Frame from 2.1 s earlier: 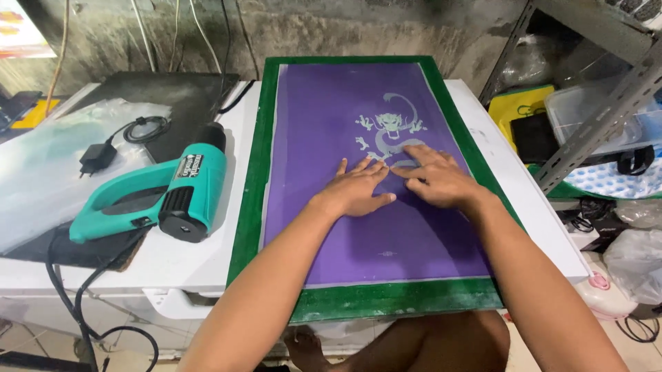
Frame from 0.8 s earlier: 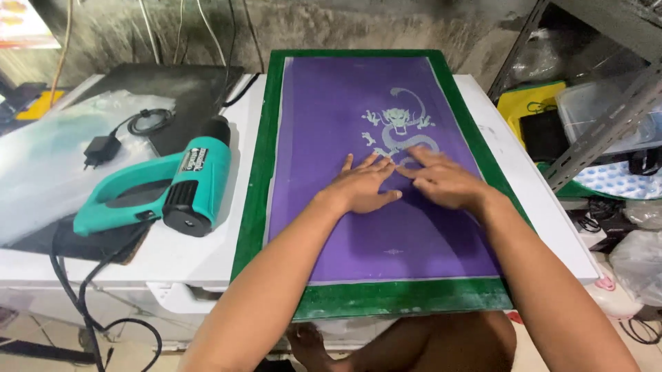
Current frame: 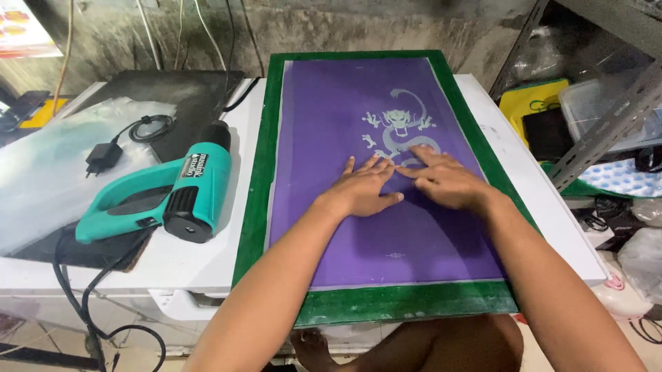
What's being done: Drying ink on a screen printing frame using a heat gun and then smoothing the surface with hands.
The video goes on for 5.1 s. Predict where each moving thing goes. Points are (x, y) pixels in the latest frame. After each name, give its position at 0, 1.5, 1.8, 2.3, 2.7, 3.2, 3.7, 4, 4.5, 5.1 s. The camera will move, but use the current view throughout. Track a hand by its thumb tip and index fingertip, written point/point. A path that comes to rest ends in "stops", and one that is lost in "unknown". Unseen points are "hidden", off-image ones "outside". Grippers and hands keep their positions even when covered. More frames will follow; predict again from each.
right hand: (415, 177)/(394, 169) (435, 154)/(424, 151) (438, 147)/(429, 139) (423, 148)/(415, 142) (437, 148)/(428, 137) (403, 156)/(390, 148) (422, 152)/(411, 142) (403, 161)/(389, 151) (437, 149)/(430, 138) (477, 125)/(427, 138)

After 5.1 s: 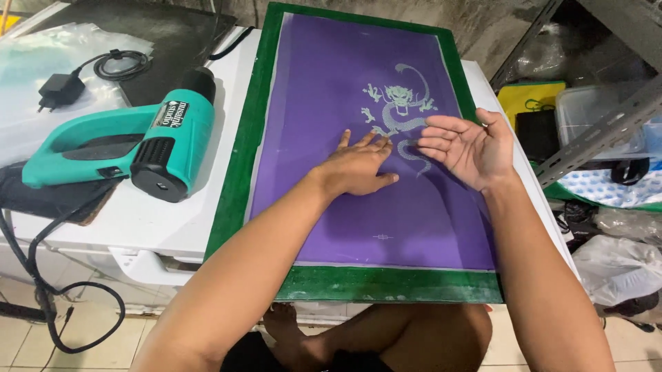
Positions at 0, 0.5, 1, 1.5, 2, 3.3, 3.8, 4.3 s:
left hand: (396, 176)/(390, 146) (397, 176)/(391, 146) (385, 160)/(373, 133) (392, 153)/(381, 111) (387, 166)/(374, 131) (380, 169)/(374, 115) stops
right hand: (484, 112)/(430, 120) (461, 116)/(425, 128) (445, 126)/(446, 131) (467, 131)/(464, 121) (405, 151)/(390, 131) (376, 152)/(362, 135) (392, 141)/(386, 126) (387, 155)/(375, 137)

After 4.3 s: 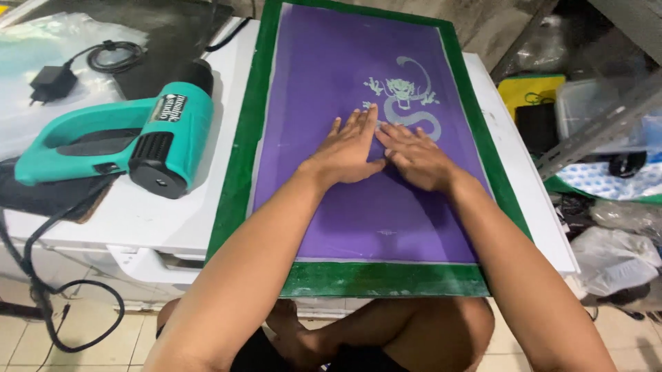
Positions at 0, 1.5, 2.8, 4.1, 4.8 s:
left hand: (383, 165)/(374, 107) (401, 156)/(390, 127) (394, 165)/(389, 138) (400, 169)/(399, 143) (384, 153)/(379, 129)
right hand: (388, 149)/(376, 131) (397, 135)/(398, 122) (412, 133)/(418, 120) (440, 129)/(463, 113) (417, 133)/(423, 117)

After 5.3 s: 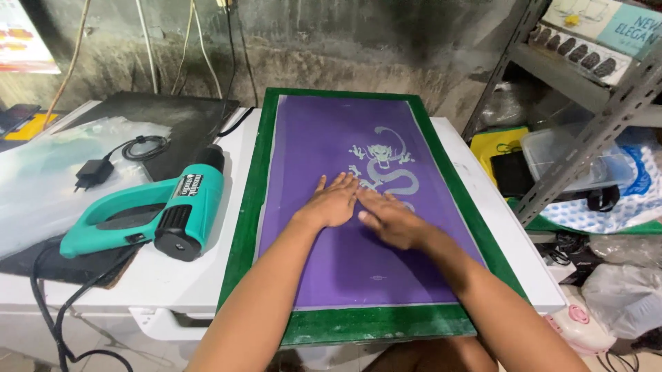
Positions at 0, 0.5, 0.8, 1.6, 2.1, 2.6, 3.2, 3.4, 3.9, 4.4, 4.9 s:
left hand: (355, 196)/(357, 181) (352, 197)/(354, 182) (351, 196)/(355, 181) (335, 180)/(320, 166) (332, 189)/(323, 172) stops
right hand: (360, 214)/(354, 193) (423, 180)/(437, 170) (357, 206)/(354, 188) (404, 184)/(412, 172) (403, 184)/(411, 172) (404, 186)/(410, 172) (404, 185)/(411, 173) (404, 185)/(411, 172) (404, 185)/(411, 173) (403, 185)/(411, 173) (400, 189)/(405, 174)

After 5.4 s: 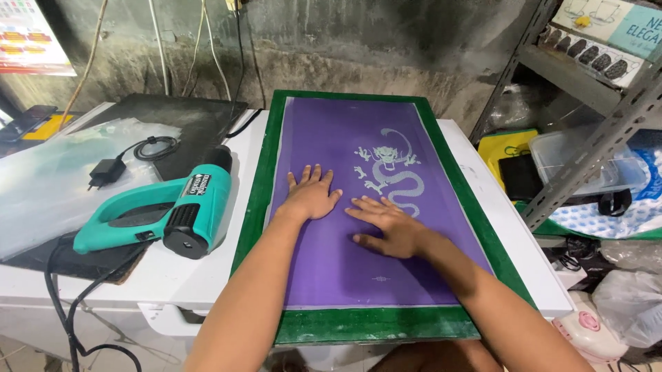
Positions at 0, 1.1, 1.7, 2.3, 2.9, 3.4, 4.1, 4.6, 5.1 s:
left hand: (338, 190)/(329, 173) (431, 243)/(419, 257) (384, 207)/(365, 183) (394, 201)/(390, 209) (391, 222)/(375, 193) (415, 205)/(422, 190) (448, 279)/(451, 262) (370, 197)/(358, 171) (411, 243)/(400, 210)
right hand: (352, 237)/(344, 210) (437, 173)/(442, 173) (426, 178)/(429, 182) (424, 175)/(421, 175) (418, 180)/(416, 183) (429, 179)/(427, 183) (420, 184)/(423, 185) stops

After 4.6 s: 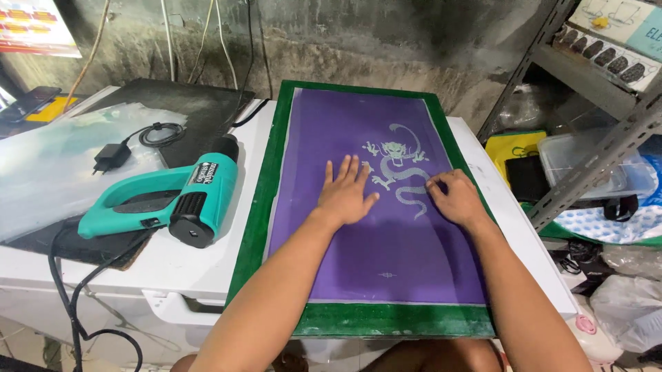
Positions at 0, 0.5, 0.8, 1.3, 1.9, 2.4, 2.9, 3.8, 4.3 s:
left hand: (378, 194)/(366, 168) (419, 243)/(408, 208) (453, 298)/(463, 273) (363, 179)/(360, 164) (414, 238)/(403, 205) (453, 293)/(451, 249) (394, 196)/(397, 180) (379, 184)/(377, 183) (415, 242)/(396, 202)

